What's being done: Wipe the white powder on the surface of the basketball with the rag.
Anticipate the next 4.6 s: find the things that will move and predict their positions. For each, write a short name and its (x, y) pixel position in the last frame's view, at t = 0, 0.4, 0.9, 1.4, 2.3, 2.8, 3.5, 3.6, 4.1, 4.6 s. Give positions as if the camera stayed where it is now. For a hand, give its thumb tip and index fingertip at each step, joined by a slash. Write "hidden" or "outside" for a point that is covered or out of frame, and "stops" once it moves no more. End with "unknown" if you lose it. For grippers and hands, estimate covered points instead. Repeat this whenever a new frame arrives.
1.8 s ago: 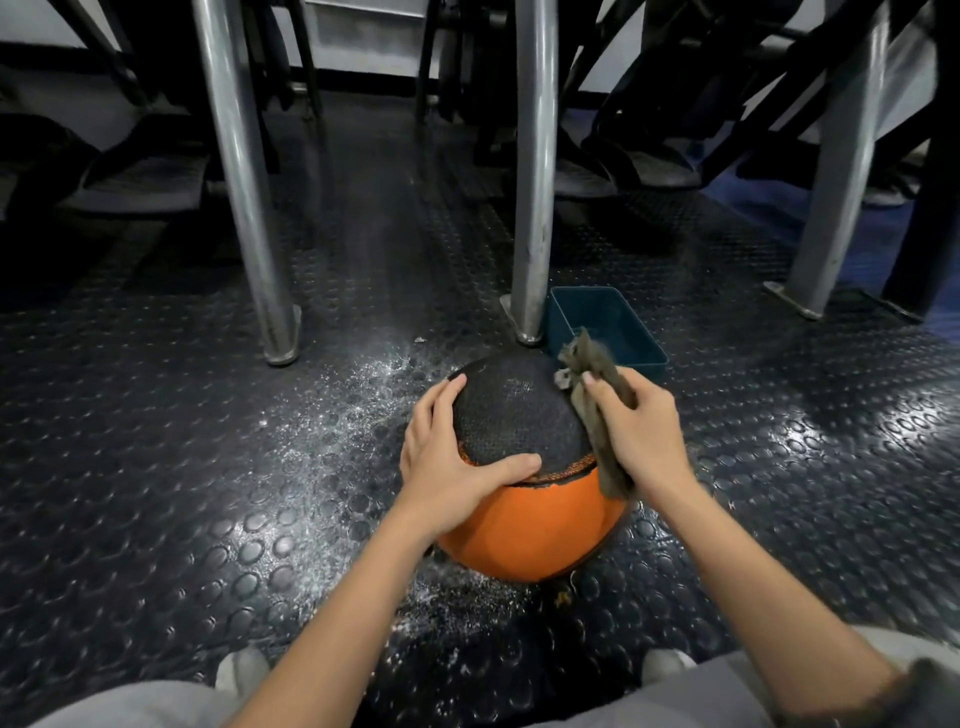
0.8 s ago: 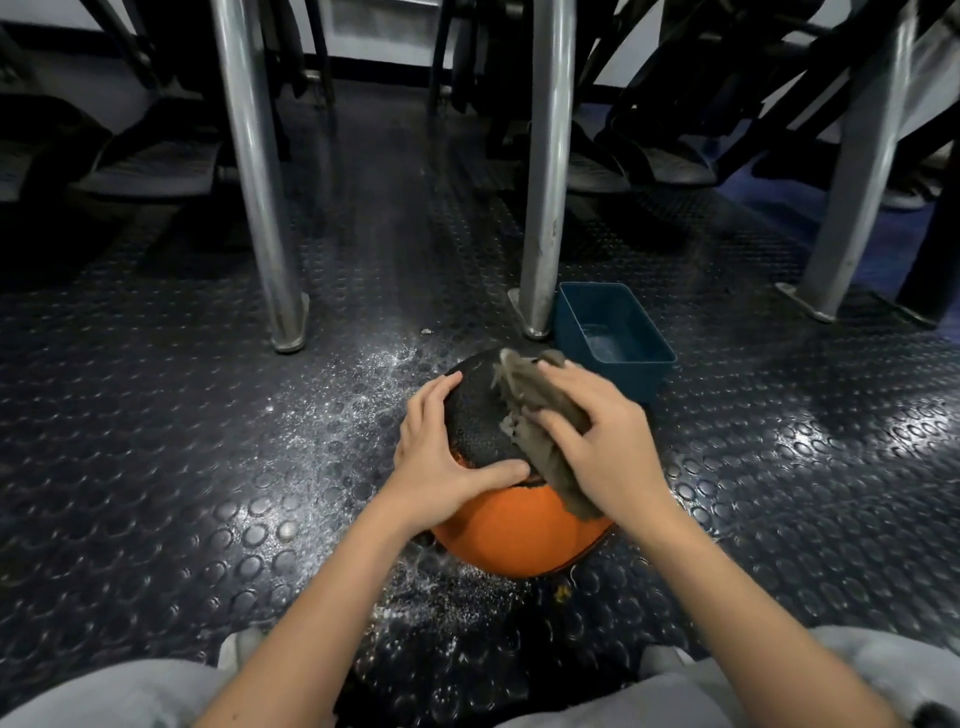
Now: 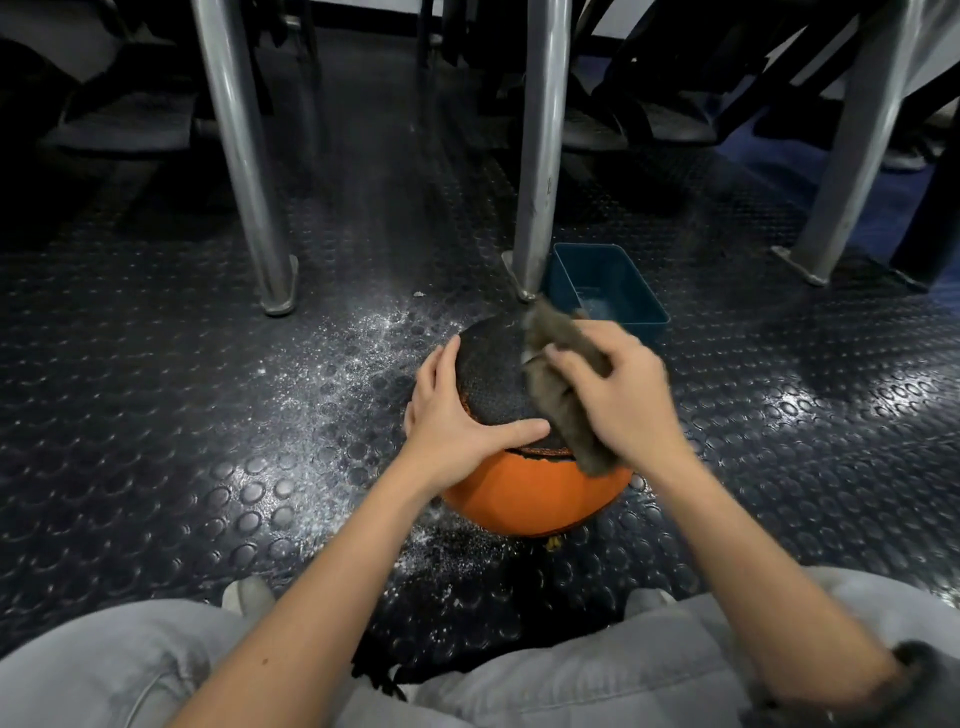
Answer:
orange and black ball: (533, 425) (543, 423) (537, 431) (541, 433) (515, 425) (508, 442) (519, 448) (520, 449) (518, 458) (514, 457)
olive-gray rag: (559, 383) (634, 359) (545, 397) (598, 367) (463, 377) (478, 399) (510, 412) (532, 437) (461, 402) (429, 397)
left hand: (551, 430)/(465, 329) (566, 430)/(486, 326) (566, 455)/(478, 334) (567, 451)/(476, 336) (407, 354)/(403, 324) (479, 332)/(460, 313) (539, 416)/(531, 412) (560, 455)/(554, 450) (488, 349)/(492, 351) (450, 339)/(454, 336)
right hand: (547, 344)/(541, 334) (626, 330)/(614, 333) (526, 393)/(514, 369) (582, 322)/(585, 339) (569, 337)/(546, 315) (553, 335)/(538, 311) (562, 329)/(531, 319) (557, 329)/(523, 320) (546, 338)/(518, 327) (544, 337)/(519, 323)

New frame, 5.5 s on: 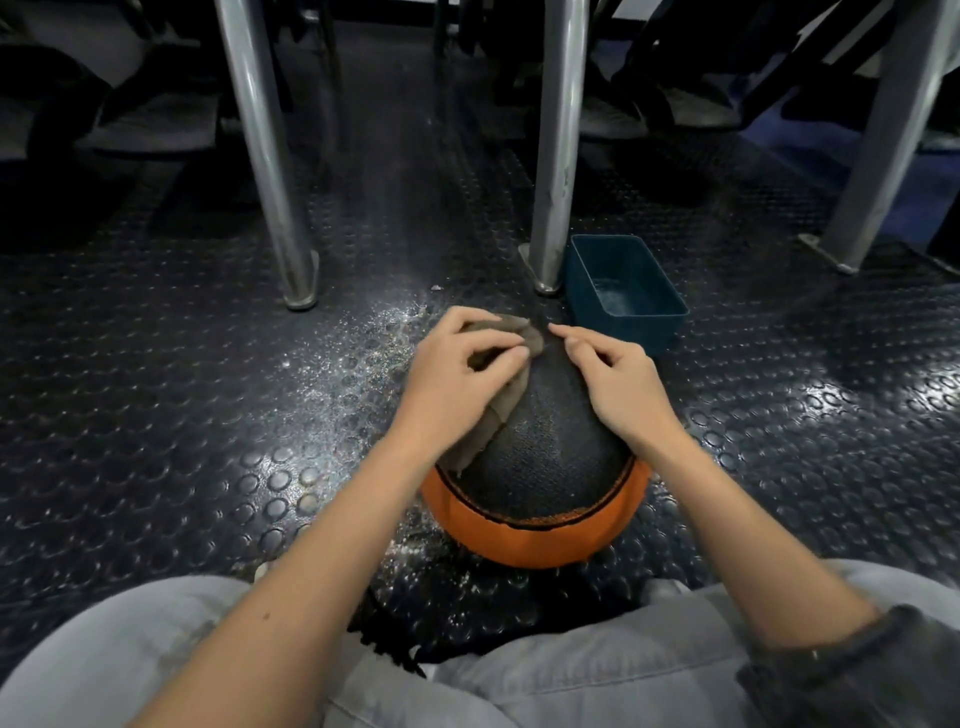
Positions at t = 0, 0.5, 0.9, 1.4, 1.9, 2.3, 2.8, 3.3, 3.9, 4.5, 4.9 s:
orange and black ball: (535, 449) (538, 449) (533, 452) (528, 463) (522, 468) (524, 459) (553, 437) (532, 433) (535, 435) (539, 440) (542, 442)
olive-gray rag: (494, 387) (522, 388) (457, 390) (426, 407) (426, 406) (455, 393) (534, 376) (428, 406) (520, 371) (479, 376) (501, 373)
left hand: (521, 347)/(527, 334) (563, 355)/(564, 346) (485, 329)/(486, 318) (458, 341)/(461, 341) (462, 342)/(468, 343) (474, 331)/(480, 327) (559, 370)/(553, 358) (436, 346)/(447, 351) (550, 369)/(547, 360) (501, 344)/(494, 334) (513, 335)/(513, 333)
right hand: (568, 335)/(543, 322) (568, 339)/(541, 326) (564, 340)/(544, 326) (551, 355)/(533, 336) (543, 365)/(526, 347) (551, 352)/(537, 335) (609, 328)/(588, 321) (565, 340)/(563, 320) (576, 351)/(555, 321) (552, 329)/(524, 315) (580, 326)/(550, 314)

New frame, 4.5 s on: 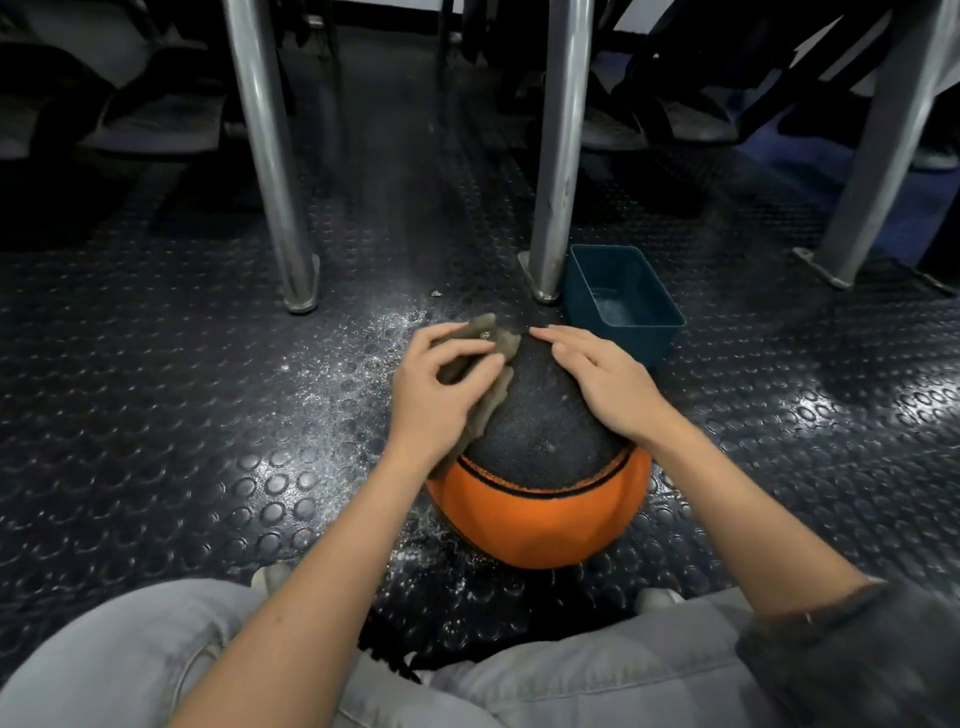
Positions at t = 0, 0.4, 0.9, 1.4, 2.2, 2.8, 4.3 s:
olive-gray rag: (480, 384) (501, 382) (506, 388) (536, 384) (436, 396) (538, 418) (630, 386)
left hand: (502, 354)/(496, 343) (514, 345)/(514, 343) (516, 335)/(516, 331) (557, 378)/(559, 370) (462, 353)/(465, 354) (551, 398)/(561, 383) (484, 350)/(503, 332)
right hand: (552, 339)/(524, 325) (580, 337)/(550, 324) (583, 342)/(558, 328) (568, 333)/(544, 321) (569, 344)/(545, 331) (573, 341)/(553, 334) (620, 339)/(617, 351)

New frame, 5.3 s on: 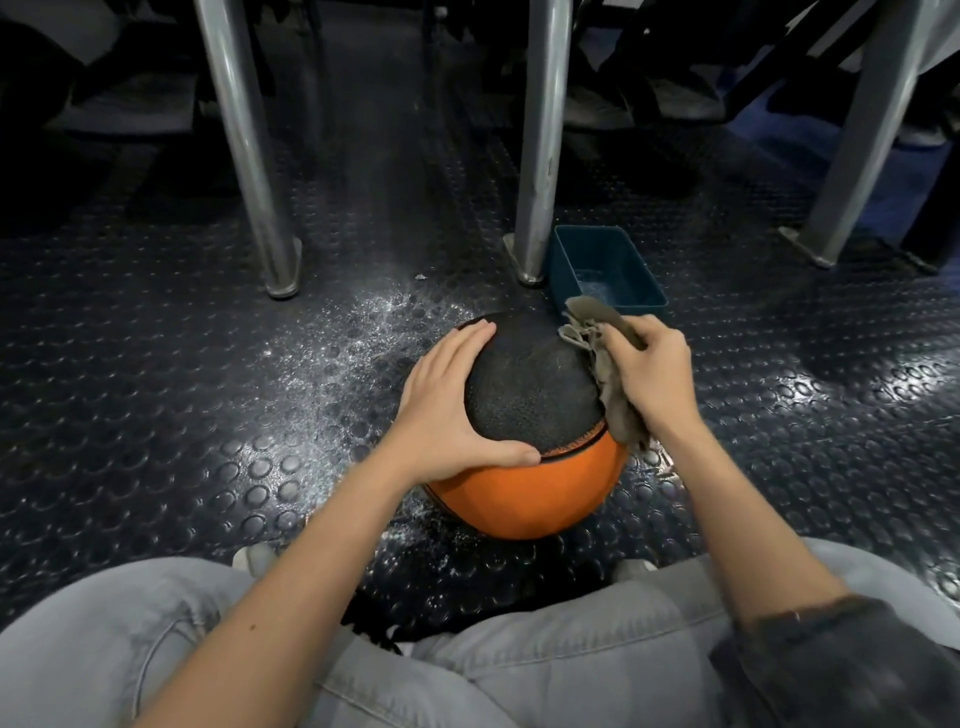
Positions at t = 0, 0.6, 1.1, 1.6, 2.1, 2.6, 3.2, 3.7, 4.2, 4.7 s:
orange and black ball: (519, 425) (515, 429) (516, 425) (510, 423) (508, 423) (506, 426) (508, 440) (491, 450) (501, 453) (509, 449)
olive-gray rag: (609, 368) (621, 389) (575, 371) (537, 378) (516, 387) (608, 389) (589, 358) (534, 452) (614, 399) (569, 440)
left hand: (542, 455)/(499, 317) (529, 460)/(492, 326) (527, 450)/(490, 319) (518, 438)/(477, 316) (522, 445)/(474, 320) (499, 404)/(472, 317) (483, 338)/(482, 323) (473, 331)/(482, 325) (490, 335)/(499, 331) (502, 332)/(507, 325)
right hand: (602, 322)/(598, 320) (612, 346)/(599, 355) (595, 354)/(576, 332) (577, 375)/(534, 354) (531, 365)/(505, 346) (615, 359)/(592, 364) (577, 320)/(563, 319) (543, 417)/(527, 401) (617, 363)/(601, 352) (576, 395)/(560, 385)

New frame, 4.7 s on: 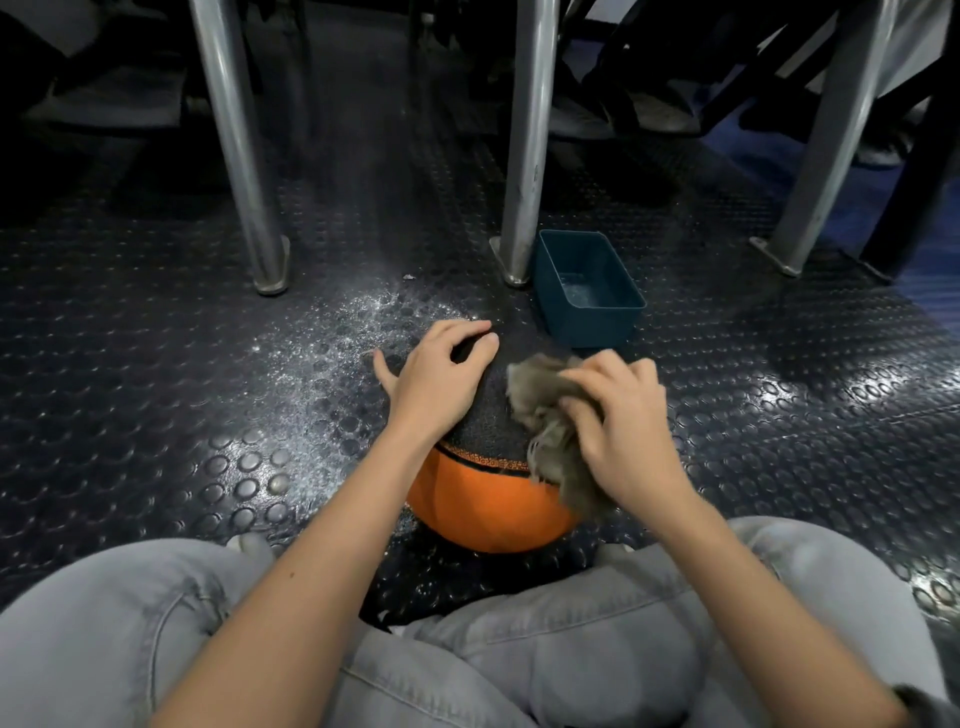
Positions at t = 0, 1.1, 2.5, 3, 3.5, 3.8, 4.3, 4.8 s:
orange and black ball: (498, 438) (496, 431) (487, 419) (481, 420) (494, 417) (485, 417) (494, 416) (491, 424)
olive-gray rag: (555, 428) (556, 381) (591, 408) (483, 399) (594, 393) (573, 374) (559, 360) (600, 410)
left hand: (492, 327)/(496, 321) (479, 323)/(478, 320) (458, 314)/(432, 312) (468, 340)/(464, 309) (480, 318)/(481, 305) (451, 323)/(457, 309) (481, 325)/(478, 306) (423, 332)/(370, 329)
right hand: (562, 386)/(547, 377) (590, 373)/(539, 363) (604, 379)/(590, 371) (485, 390)/(485, 360) (594, 365)/(577, 375) (582, 323)/(569, 333) (565, 318)/(553, 336) (597, 377)/(576, 388)

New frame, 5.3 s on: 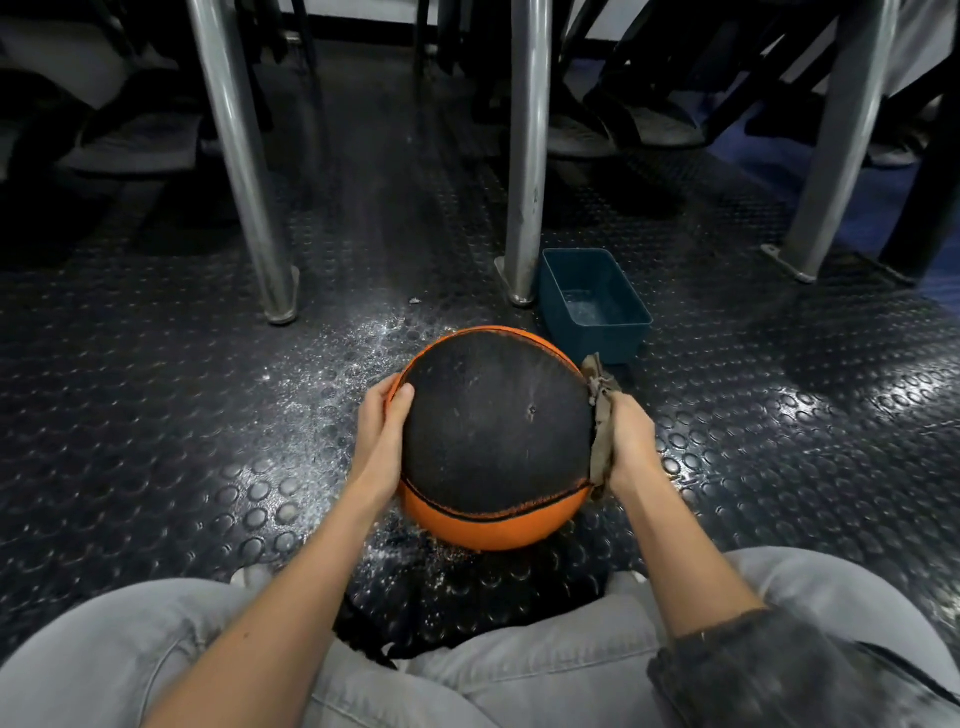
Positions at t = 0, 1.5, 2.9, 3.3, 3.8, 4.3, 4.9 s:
orange and black ball: (492, 437) (523, 445) (484, 427) stops
olive-gray rag: (602, 423) (625, 421) (533, 377) (532, 463) (526, 391) (544, 373) (518, 385)
left hand: (416, 378)/(409, 375) (518, 466)/(477, 353) (503, 416)/(467, 325) (493, 408)/(458, 323) (504, 404)/(484, 327) stops
right hand: (591, 392)/(581, 395) (611, 380)/(608, 402) (535, 337)/(526, 329) (542, 426)/(528, 424) (537, 370)/(518, 348) (564, 348)/(531, 341) (544, 373)/(510, 374)

